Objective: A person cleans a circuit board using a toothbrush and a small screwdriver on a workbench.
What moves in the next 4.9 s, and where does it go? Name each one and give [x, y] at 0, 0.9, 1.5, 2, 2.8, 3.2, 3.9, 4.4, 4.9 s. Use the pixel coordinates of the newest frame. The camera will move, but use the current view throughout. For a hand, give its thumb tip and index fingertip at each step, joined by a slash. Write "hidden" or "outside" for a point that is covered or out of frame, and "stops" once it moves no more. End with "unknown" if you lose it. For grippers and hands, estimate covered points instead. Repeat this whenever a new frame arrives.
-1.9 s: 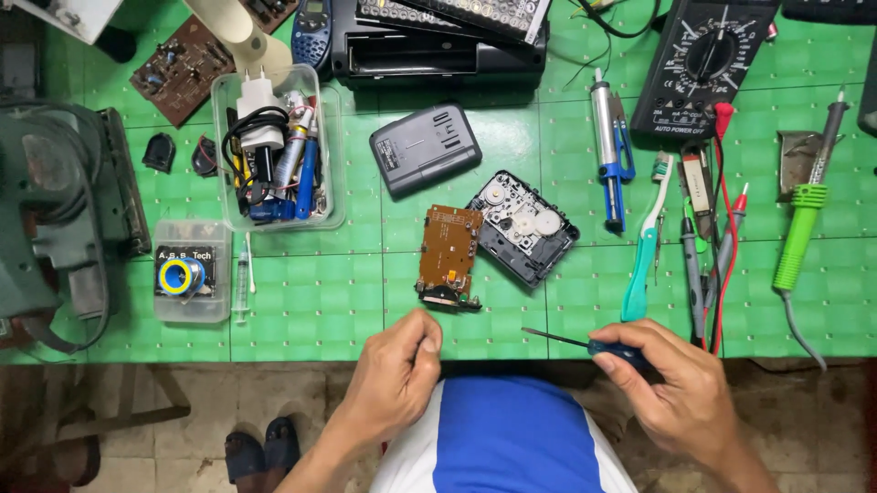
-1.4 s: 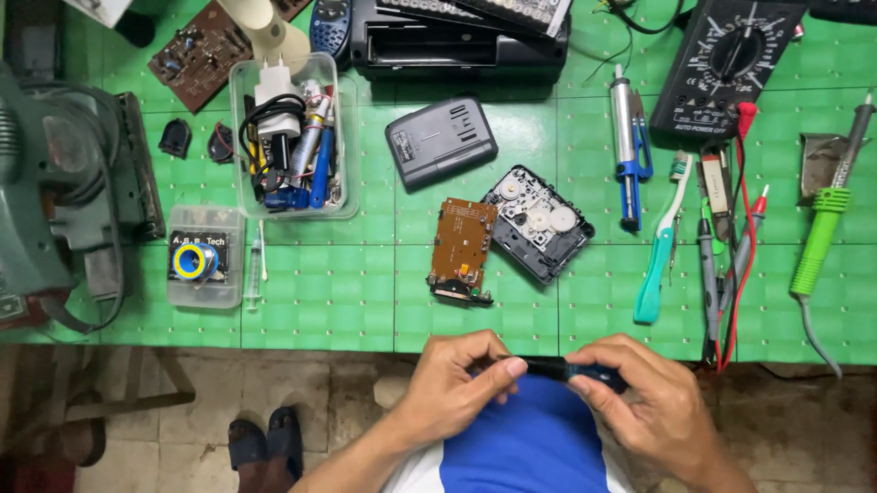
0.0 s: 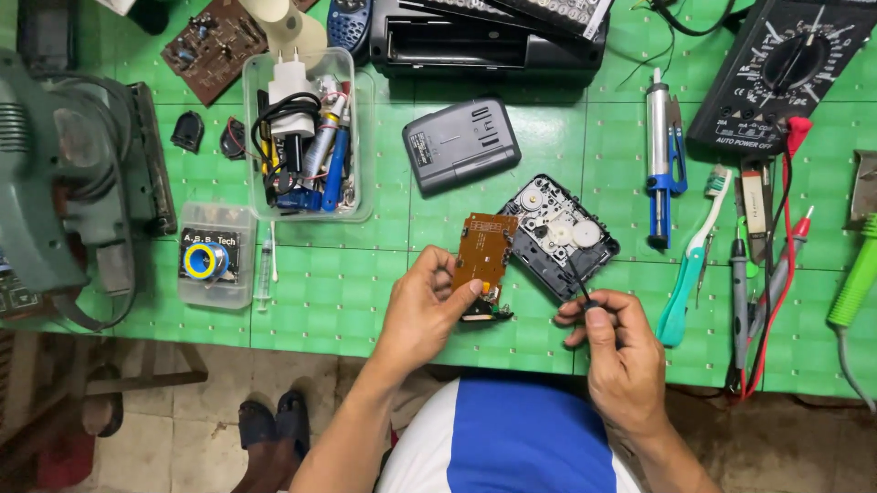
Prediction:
small blue-handled screwdriver: [589, 303] [558, 327] [550, 323] [550, 319] [546, 320] stops
left hand: [479, 282]/[457, 278] [499, 309]/[495, 288] [501, 311]/[495, 291] [507, 323]/[497, 281] [506, 324]/[497, 283] [505, 322]/[495, 287] [507, 321]/[497, 284] stops
right hand: [596, 310]/[588, 300] [565, 337]/[567, 325] [557, 332]/[561, 322] [560, 333]/[559, 316] [539, 338]/[571, 338] [535, 328]/[577, 344] [553, 335]/[565, 324] [547, 329]/[562, 322] [547, 325]/[564, 331]

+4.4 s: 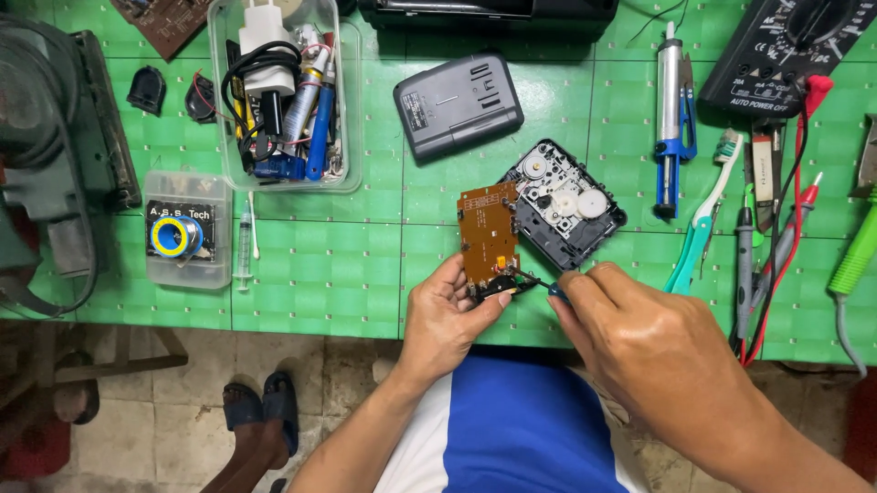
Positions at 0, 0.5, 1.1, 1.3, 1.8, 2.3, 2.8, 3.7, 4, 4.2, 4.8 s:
right hand: [557, 302]/[572, 295] [557, 298]/[575, 303] [559, 296]/[576, 297] [551, 294]/[593, 316] [599, 298]/[559, 281] [560, 298]/[563, 286] [549, 297]/[584, 307] [549, 288]/[599, 327] [548, 292]/[592, 314] [546, 291]/[591, 314] [542, 301]/[583, 301]

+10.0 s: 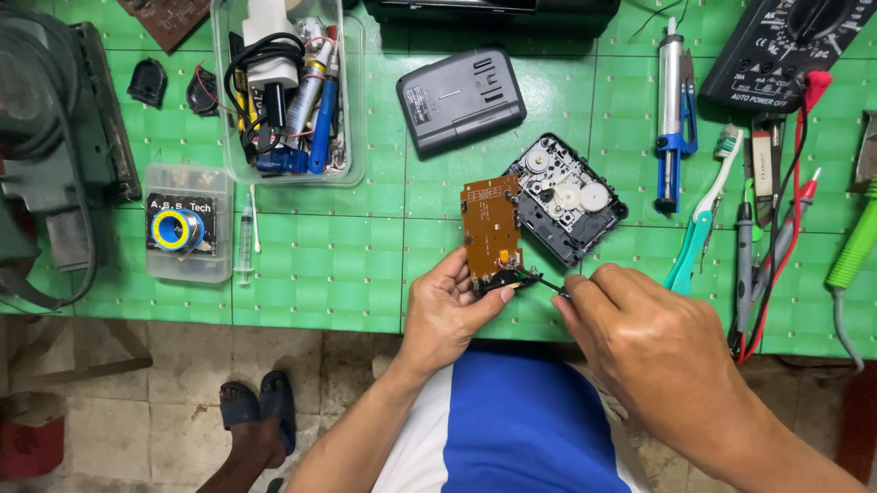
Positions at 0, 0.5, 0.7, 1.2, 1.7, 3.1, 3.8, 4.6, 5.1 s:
small blue-handled screwdriver: [560, 290] [561, 290] [560, 290] [563, 289] [562, 288] [637, 317] [598, 303] [574, 335] [558, 319]
left hand: [511, 291]/[501, 246] [513, 293]/[503, 249] [512, 293]/[501, 245] [512, 293]/[499, 243] [513, 292]/[502, 244] [434, 250]/[463, 239] [437, 253]/[457, 241] [433, 260]/[460, 247] [449, 265]/[484, 256]
right hand: [559, 297]/[593, 318] [561, 296]/[593, 320] [559, 295]/[590, 319] [561, 294]/[580, 298] [560, 294]/[593, 315] [609, 302]/[603, 310] [594, 318]/[593, 287] [531, 314]/[540, 287] [539, 300]/[536, 278]

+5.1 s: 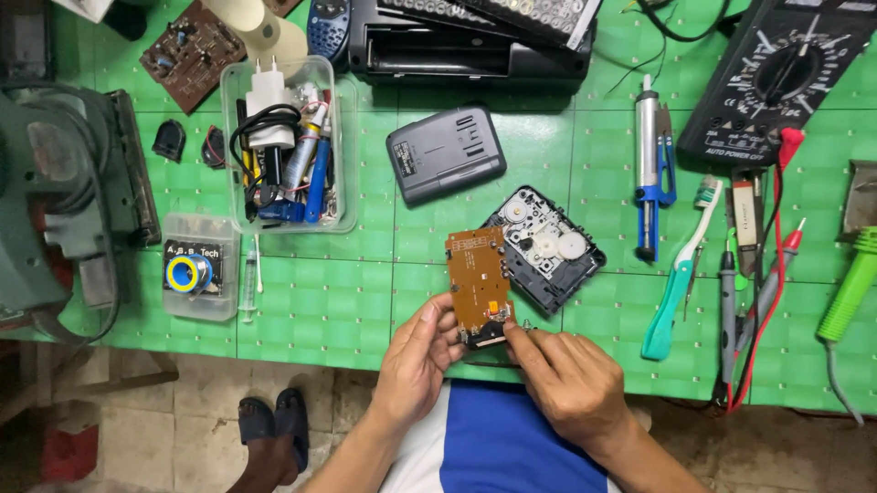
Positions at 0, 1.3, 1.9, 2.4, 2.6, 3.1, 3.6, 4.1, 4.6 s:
small blue-handled screwdriver: [528, 367] [610, 334] [601, 330] [602, 321] [600, 321] [605, 315] [598, 292] [597, 280] [656, 284]
brown and green circuit board: [480, 285] [554, 261] [559, 256] [558, 255] [557, 257] [558, 274] [529, 277] [517, 277] [518, 281]
black cassette mechanism with white gears: [544, 248] [535, 252] [528, 268] [528, 270] [526, 272] [529, 285] [522, 293] [515, 292] [523, 294]
left hand: [432, 308]/[467, 297] [502, 261]/[481, 215] [482, 270]/[469, 211] [482, 271]/[473, 212] [482, 272]/[475, 211] [520, 308]/[573, 205] [518, 310]/[527, 234] [516, 311]/[509, 242] [521, 315]/[509, 242]
right hand: [509, 348]/[508, 326] [571, 314]/[595, 294] [564, 317]/[557, 332] [569, 312]/[561, 331] [568, 313]/[560, 332] [571, 314]/[565, 333] [560, 296]/[561, 309] [564, 302]/[564, 290] [651, 304]/[650, 269]

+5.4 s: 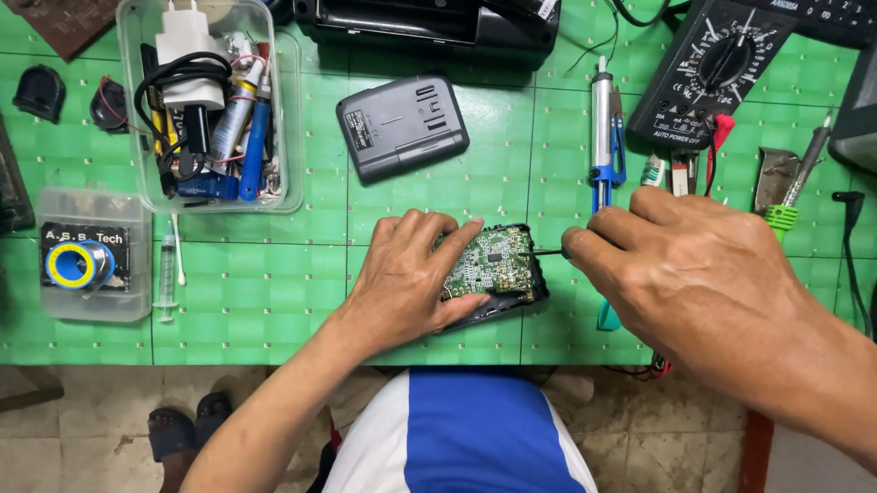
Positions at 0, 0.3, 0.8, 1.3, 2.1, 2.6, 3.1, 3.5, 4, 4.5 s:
small blue-handled screwdriver: [565, 252] [586, 238] [568, 301] stops
right hand: [597, 234]/[616, 265] [597, 258]/[611, 243] [512, 322]/[539, 254] [518, 306]/[536, 254] [517, 305]/[543, 253] [515, 301]/[541, 251] [517, 305]/[540, 253] [517, 303]/[541, 255] [518, 301]/[541, 262] [518, 303]/[539, 254]

